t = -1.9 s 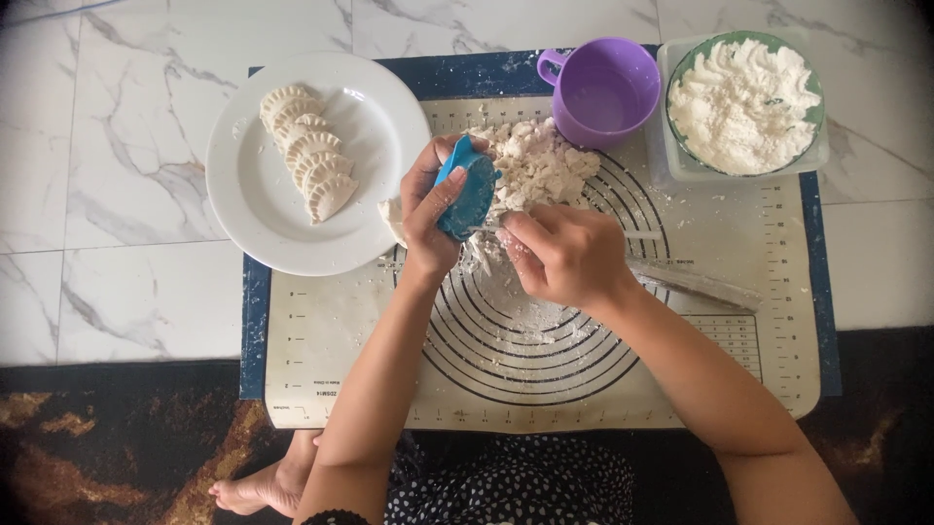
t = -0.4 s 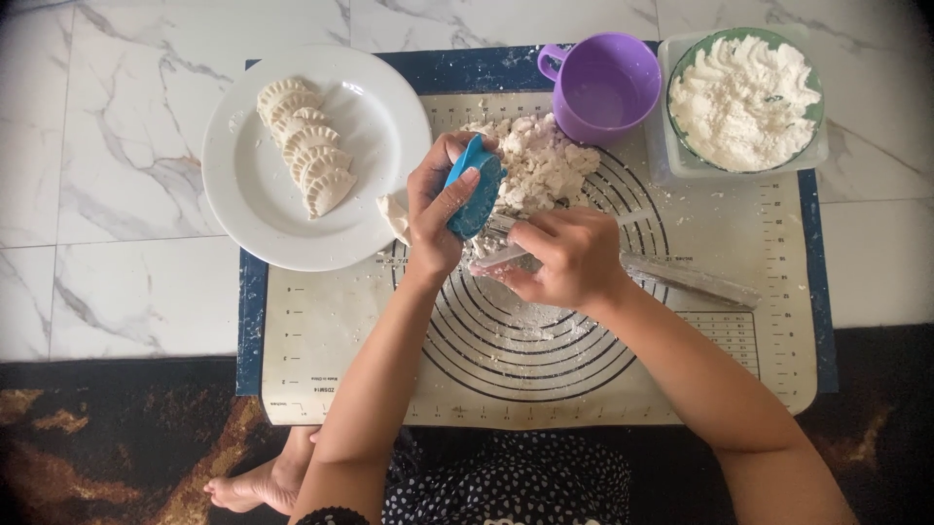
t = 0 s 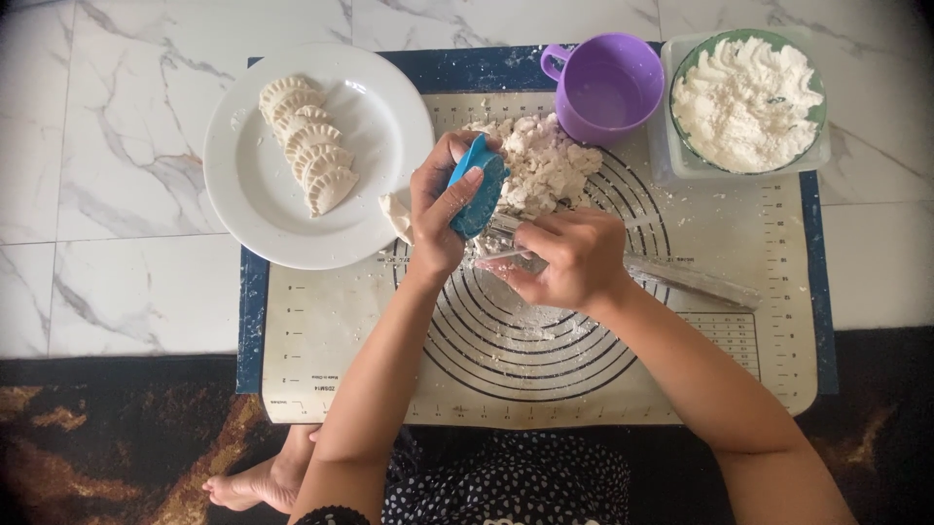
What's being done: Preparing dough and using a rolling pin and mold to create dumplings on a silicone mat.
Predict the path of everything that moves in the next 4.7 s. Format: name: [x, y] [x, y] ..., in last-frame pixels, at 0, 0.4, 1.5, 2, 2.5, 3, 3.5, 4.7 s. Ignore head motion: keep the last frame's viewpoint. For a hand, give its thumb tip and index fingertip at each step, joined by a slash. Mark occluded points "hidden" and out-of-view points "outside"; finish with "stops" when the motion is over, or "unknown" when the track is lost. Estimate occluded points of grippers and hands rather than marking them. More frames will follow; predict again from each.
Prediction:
translucent plastic knife: [558, 244] [561, 234] [575, 230] [585, 226] [585, 227] stops
left hand: [479, 175]/[473, 182] [479, 177]/[473, 182] [489, 191]/[474, 190] [489, 189]/[476, 188] [493, 186]/[486, 186] [496, 186]/[486, 188] [497, 187]/[490, 189] [503, 185]/[495, 184]
right hand: [498, 267]/[524, 248] [493, 254]/[518, 235] [492, 235]/[513, 220] [515, 229]/[538, 208] [507, 225]/[543, 202] [502, 216]/[546, 196] stops

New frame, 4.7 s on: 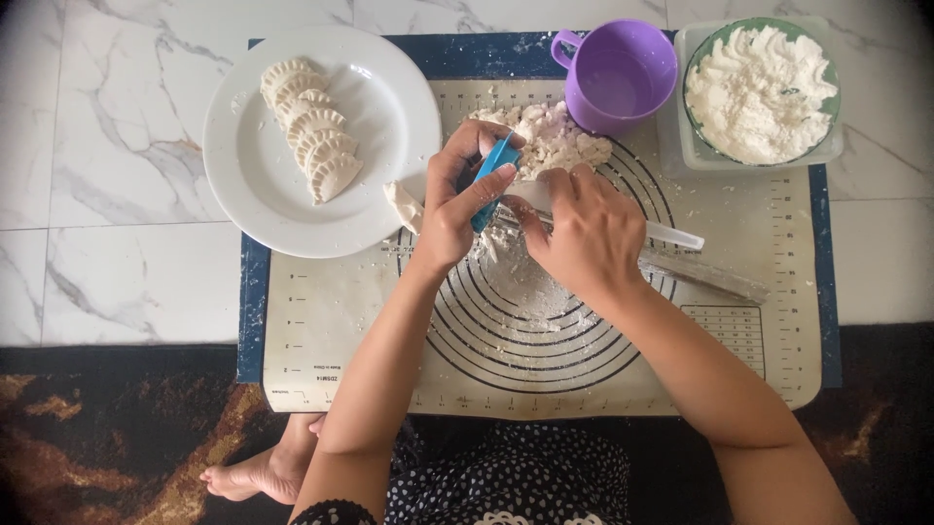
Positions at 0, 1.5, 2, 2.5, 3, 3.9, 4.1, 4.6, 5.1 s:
blue dumpling mold: [493, 181] [490, 179] [488, 179] [478, 174] [466, 166] [465, 166] [466, 166] [455, 161] [406, 149]
translucent plastic knife: [601, 216] [604, 212] [606, 208] [607, 203] [592, 197] [593, 188] [596, 192] [593, 185] [580, 179]
left hand: [515, 170]/[506, 169] [508, 167]/[502, 173] [501, 161]/[493, 169] [464, 146]/[480, 144] [451, 136]/[458, 140] [448, 138]/[458, 137] [450, 136]/[457, 138] [435, 137]/[444, 136] [379, 120]/[393, 111]
right hand: [511, 203]/[557, 188] [525, 200]/[559, 181] [523, 200]/[560, 181] [524, 192]/[548, 154] [543, 180]/[518, 154] [538, 170]/[532, 127] [548, 173]/[523, 147] [580, 170]/[561, 132] [578, 163]/[581, 133]

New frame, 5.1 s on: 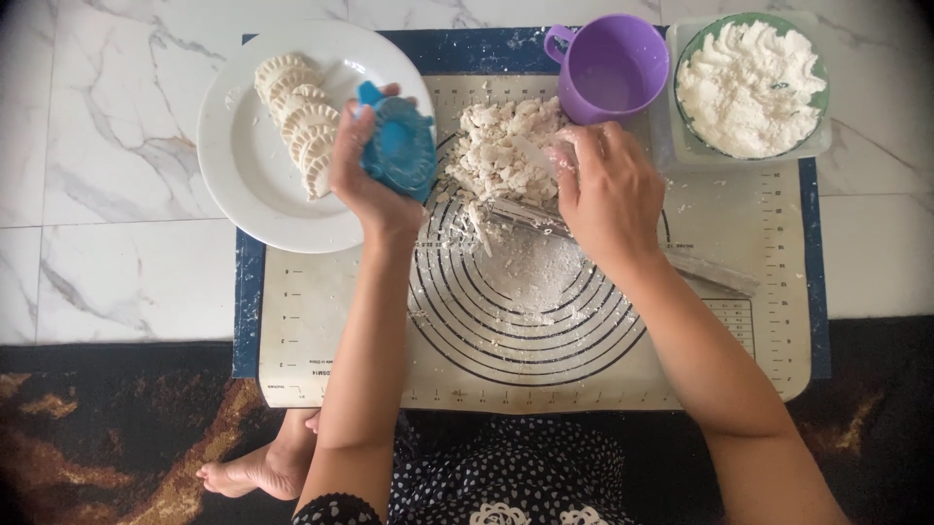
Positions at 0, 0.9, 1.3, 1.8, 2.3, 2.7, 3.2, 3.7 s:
blue dumpling mold: [397, 146] [323, 125] [306, 124] [285, 120] [279, 126] [299, 124] [392, 124] [394, 129]
translucent plastic knife: [572, 175] [593, 157] stops
small lump of dough: [396, 195] [396, 195] [371, 182] [334, 234] [347, 239] [393, 237] [467, 224] [501, 244]
left hand: [369, 116]/[383, 107] [266, 113]/[279, 102] [254, 120]/[266, 107] [235, 112]/[254, 103] [231, 121]/[246, 119] [254, 107]/[266, 110] [363, 90]/[376, 103] [316, 90]/[311, 91]
right hand: [570, 159]/[572, 129] [490, 199]/[486, 177] [404, 219]/[371, 187] [401, 243]/[371, 236] [402, 246]/[372, 244] [436, 244]/[407, 230] [493, 255]/[474, 229] [409, 241]/[410, 229]

